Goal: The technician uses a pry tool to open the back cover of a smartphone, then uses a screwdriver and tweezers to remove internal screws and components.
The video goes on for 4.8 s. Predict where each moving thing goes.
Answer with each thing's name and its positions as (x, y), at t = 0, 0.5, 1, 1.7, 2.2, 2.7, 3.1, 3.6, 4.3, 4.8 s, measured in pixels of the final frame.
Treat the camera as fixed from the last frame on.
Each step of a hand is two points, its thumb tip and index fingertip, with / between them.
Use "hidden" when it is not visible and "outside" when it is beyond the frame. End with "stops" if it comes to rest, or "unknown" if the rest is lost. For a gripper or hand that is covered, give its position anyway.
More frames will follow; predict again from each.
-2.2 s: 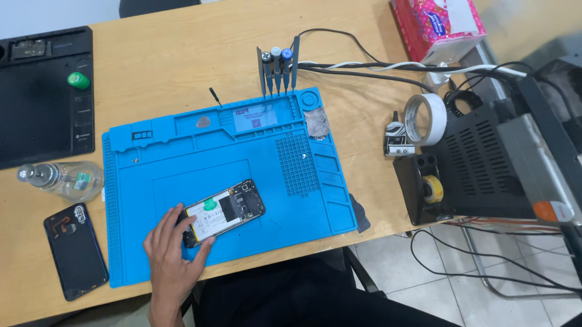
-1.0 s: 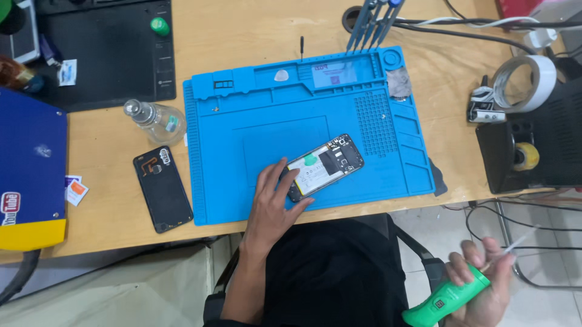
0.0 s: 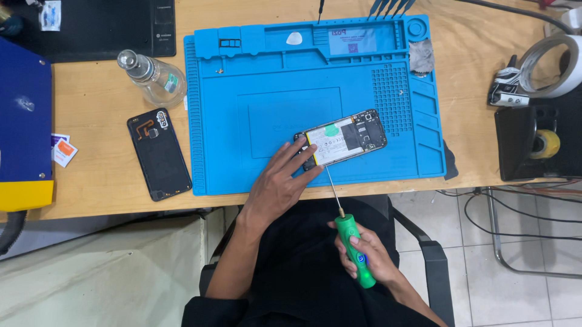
left hand: (310, 183)/(321, 173) (309, 183)/(324, 172) (313, 184)/(326, 172) (313, 185)/(327, 172) (316, 188)/(331, 170) (317, 190)/(333, 169) (317, 190)/(333, 169) (319, 189)/(336, 167) (324, 189)/(343, 165) (320, 189)/(338, 167)
right hand: (350, 243)/(330, 229) (350, 240)/(332, 228) (352, 240)/(334, 228) (349, 242)/(333, 229) (351, 241)/(335, 228) (354, 239)/(338, 226) (352, 239)/(336, 227) (355, 238)/(339, 225) (361, 235)/(345, 220) (361, 235)/(346, 221)

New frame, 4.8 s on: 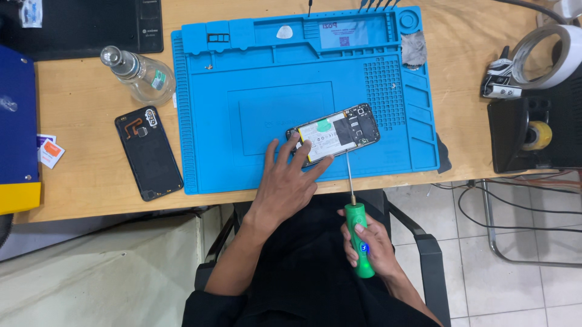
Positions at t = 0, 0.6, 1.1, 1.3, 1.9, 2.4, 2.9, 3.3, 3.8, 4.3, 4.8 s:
green rotary tool with thin metal shaft: (358, 236) (350, 240) (354, 241) (348, 240) (348, 240) (348, 240) (346, 240) (349, 243) (348, 246) (352, 241) (365, 238)
left hand: (314, 184)/(331, 162) (308, 182)/(322, 167) (311, 171)/(312, 140) (312, 170)/(310, 141) (312, 170)/(310, 142) (312, 170)/(310, 144) (311, 170)/(310, 145) (313, 173)/(315, 159) (306, 171)/(308, 170) (217, 173)/(218, 177) (201, 176)/(201, 165)
right hand: (355, 230)/(340, 216) (344, 237)/(330, 224) (350, 238)/(334, 223) (342, 238)/(327, 226) (341, 238)/(327, 226) (342, 237)/(328, 225) (341, 239)/(326, 227) (343, 244)/(328, 228) (342, 249)/(326, 232) (345, 240)/(331, 225) (357, 242)/(351, 220)

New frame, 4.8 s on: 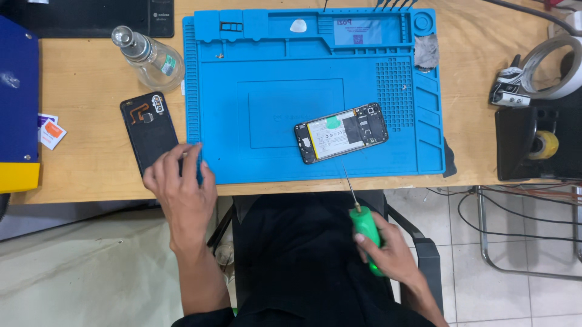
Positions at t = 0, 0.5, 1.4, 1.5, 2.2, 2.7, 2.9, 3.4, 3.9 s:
opened smartphone with exposed battery: (341, 134) (345, 130) (345, 131) (345, 130) (343, 131) (344, 143) (327, 137) (302, 114) (320, 116)
green rotary tool with thin metal shaft: (367, 236) (430, 167) (427, 160) (428, 157) (424, 156) (369, 215) (375, 210) (368, 201) (366, 221)
left hand: (207, 165)/(208, 154) (330, 167)/(335, 159) (320, 167)/(334, 159) (320, 167)/(333, 160) (328, 164)/(318, 139) (333, 185)/(311, 140) (323, 172)/(291, 146) (351, 183)/(305, 148) (304, 146)/(316, 89)
right hand: (360, 239)/(354, 218) (416, 189)/(413, 151) (416, 180)/(407, 145) (419, 176)/(409, 142) (417, 175)/(405, 141) (370, 214)/(352, 196) (373, 200)/(356, 189) (366, 195)/(353, 181) (366, 217)/(349, 201)

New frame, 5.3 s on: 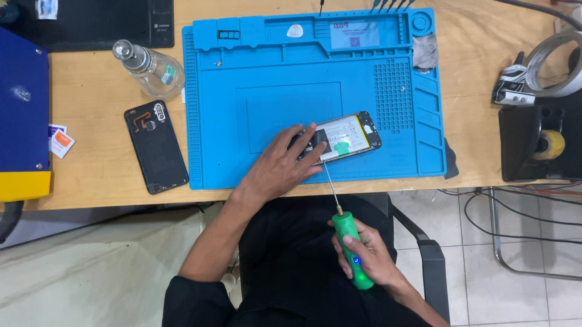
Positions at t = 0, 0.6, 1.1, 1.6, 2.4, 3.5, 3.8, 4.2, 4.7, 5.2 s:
green rotary tool with thin metal shaft: (350, 245) (351, 243) (365, 242) (368, 239) (362, 228) (364, 221) (360, 224) (356, 227) (356, 222) (357, 221)
left hand: (322, 173)/(322, 148) (321, 173)/(322, 149) (319, 173)/(321, 150) (323, 177)/(324, 155) (361, 186)/(359, 154) stops
right hand: (343, 240)/(330, 229) (347, 238)/(334, 227) (361, 234)/(347, 220) (366, 231)/(351, 217) (356, 220)/(345, 210) (361, 208)/(351, 211) (357, 211)/(349, 217) (352, 215)/(345, 221) (352, 209)/(346, 218) (351, 209)/(345, 216)

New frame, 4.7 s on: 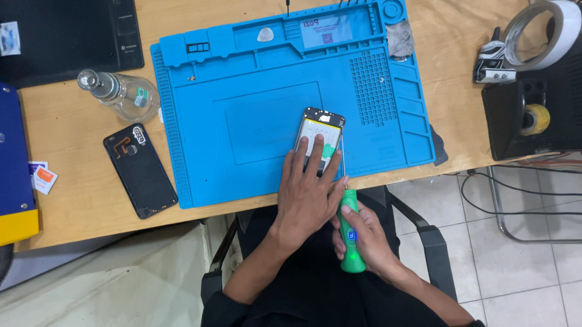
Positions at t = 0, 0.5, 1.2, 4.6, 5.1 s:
opened smartphone with exposed battery: (316, 148) (318, 149) (313, 155) (320, 130) (317, 130)
green rotary tool with thin metal shaft: (349, 224) (350, 224) (375, 237) hidden hidden
left hand: (347, 185)/(342, 156) (347, 186)/(341, 155) (303, 220)/(303, 213) (305, 167)/(285, 136) (306, 166)/(283, 135)
right hand: (343, 211)/(339, 221) (343, 212)/(338, 219) (362, 259)/(353, 238) unknown

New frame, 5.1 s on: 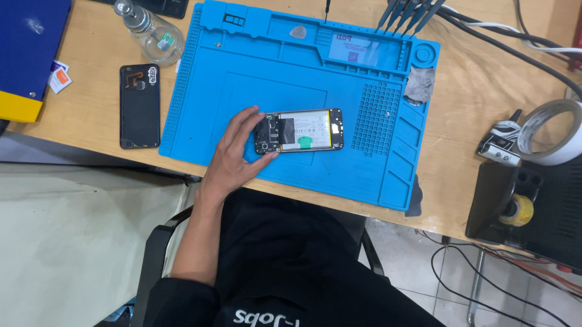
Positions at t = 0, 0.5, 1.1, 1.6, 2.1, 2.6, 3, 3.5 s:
opened smartphone with exposed battery: (298, 131) (290, 128) (285, 133) (287, 144) (285, 144) (278, 148) (284, 150) (284, 152)
dark metal tweezers: (387, 13) (387, 13) (387, 13) (387, 13) (387, 13) (387, 13) (387, 13) outside
left hand: (278, 161)/(266, 122) (274, 160)/(254, 112) (265, 163)/(259, 117) (218, 193)/(190, 153) (200, 194)/(181, 160) (252, 173)/(245, 120) (255, 176)/(257, 129) (255, 176)/(258, 133)
right hand: outside/(552, 302) outside/(495, 288) (295, 183)/(308, 126) (288, 173)/(302, 128) (287, 171)/(299, 131) (281, 185)/(305, 124) (372, 43)/outside outside/(400, 2)

